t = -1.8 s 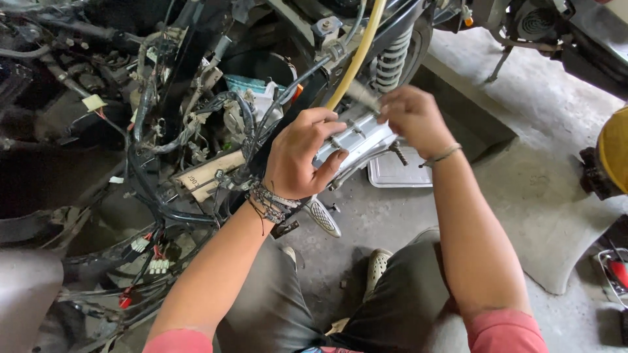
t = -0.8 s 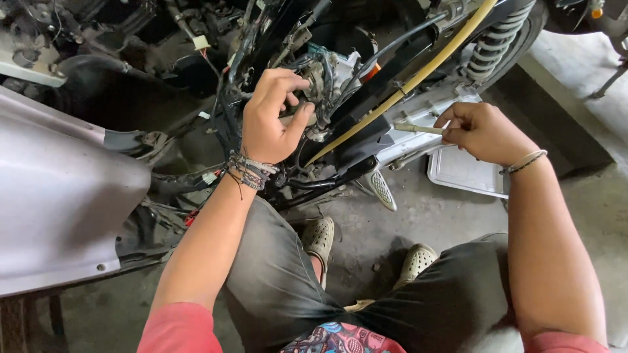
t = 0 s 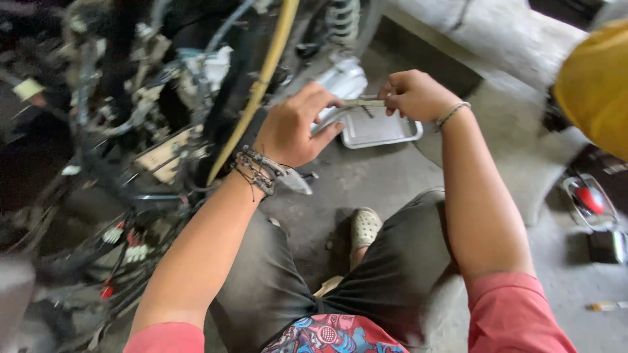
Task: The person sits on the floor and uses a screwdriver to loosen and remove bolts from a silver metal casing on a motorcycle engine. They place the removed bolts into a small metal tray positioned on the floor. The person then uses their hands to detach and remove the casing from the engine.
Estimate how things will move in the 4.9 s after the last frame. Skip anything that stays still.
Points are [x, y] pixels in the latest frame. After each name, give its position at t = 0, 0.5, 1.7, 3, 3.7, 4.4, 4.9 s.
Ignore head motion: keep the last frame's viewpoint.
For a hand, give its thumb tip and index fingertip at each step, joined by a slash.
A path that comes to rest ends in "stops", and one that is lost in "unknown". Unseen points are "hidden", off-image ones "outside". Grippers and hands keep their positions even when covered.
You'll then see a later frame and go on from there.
small pale-handled brush: [368, 102] [422, 137] [421, 146] [404, 125] [367, 116] [394, 100] [399, 98]
left hand: [341, 123]/[342, 107] [390, 129]/[391, 115] [389, 131]/[389, 116] [360, 120]/[359, 108] [350, 107]/[348, 98] [349, 122]/[346, 114] [343, 127]/[338, 119]
right hand: [389, 101]/[386, 102] [448, 138]/[444, 139] [446, 148]/[440, 147] [423, 126]/[416, 126] [387, 111]/[384, 110] [412, 99]/[416, 101] [409, 99]/[419, 99]

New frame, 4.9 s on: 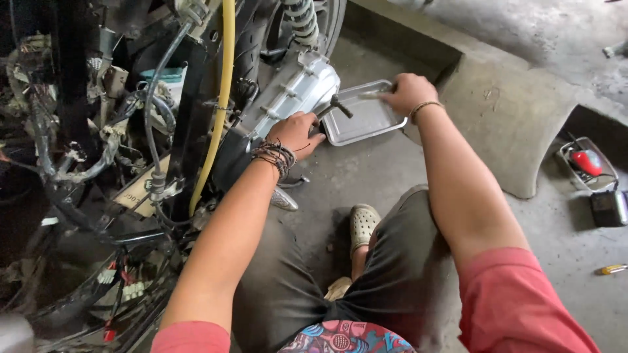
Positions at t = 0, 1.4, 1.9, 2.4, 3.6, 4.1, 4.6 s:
small pale-handled brush: [376, 95] [343, 103] [357, 109] [373, 86] [361, 113] [311, 146] [278, 151]
left hand: [321, 136]/[315, 128] [321, 127]/[318, 117] [326, 141]/[323, 129] [330, 137]/[320, 130] [321, 142]/[317, 130] [289, 167]/[284, 153] [262, 179]/[258, 159]
right hand: [386, 95]/[397, 93] [351, 97]/[368, 95] [352, 111]/[371, 106] [362, 93]/[389, 97] [365, 112]/[384, 114] [320, 146]/[334, 135] [287, 143]/[297, 136]

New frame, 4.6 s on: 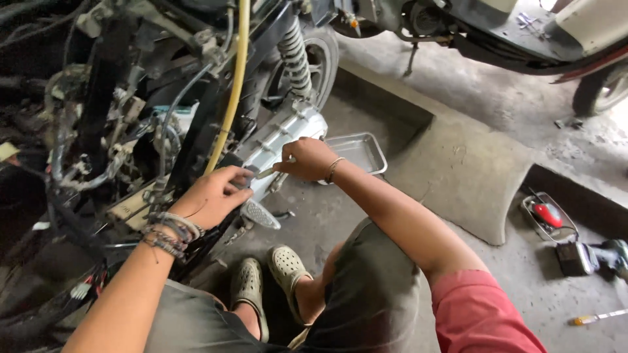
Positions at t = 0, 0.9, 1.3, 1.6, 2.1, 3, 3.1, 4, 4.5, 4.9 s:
small pale-handled brush: [269, 172] [319, 150] [315, 148] [337, 142] [359, 131] [327, 144] [347, 136] [338, 140] [335, 149] [344, 144]
left hand: [251, 189]/[250, 173] [298, 170]/[297, 163] [291, 166]/[292, 157] [290, 166]/[290, 159] [292, 171]/[292, 163] [306, 156]/[305, 148] [310, 155]/[309, 146] [315, 159]/[313, 152] stops
right hand: [277, 165]/[287, 161] [324, 149]/[335, 152] [318, 149]/[333, 152] [334, 144]/[346, 147] [354, 135]/[369, 138] [337, 138]/[349, 136] [346, 139]/[357, 140] [341, 141]/[356, 143] [337, 147]/[352, 147] [341, 141]/[359, 143]

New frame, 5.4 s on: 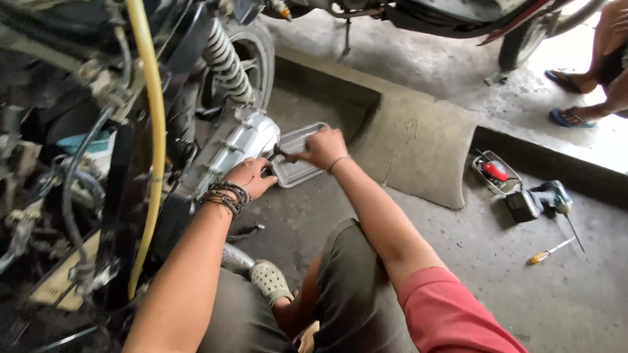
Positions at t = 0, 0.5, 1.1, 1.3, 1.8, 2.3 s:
small pale-handled brush: [293, 158] [218, 216] [139, 302] [156, 311] [152, 306] [146, 286]
left hand: [274, 180]/[269, 169] [195, 258]/[195, 238] outside outside outside [96, 341]/[97, 336]
right hand: [289, 157]/[309, 152] [225, 211]/[237, 204] [149, 293]/[164, 282] [156, 295]/[158, 291] [153, 288]/[162, 288] [169, 276]/[159, 277]

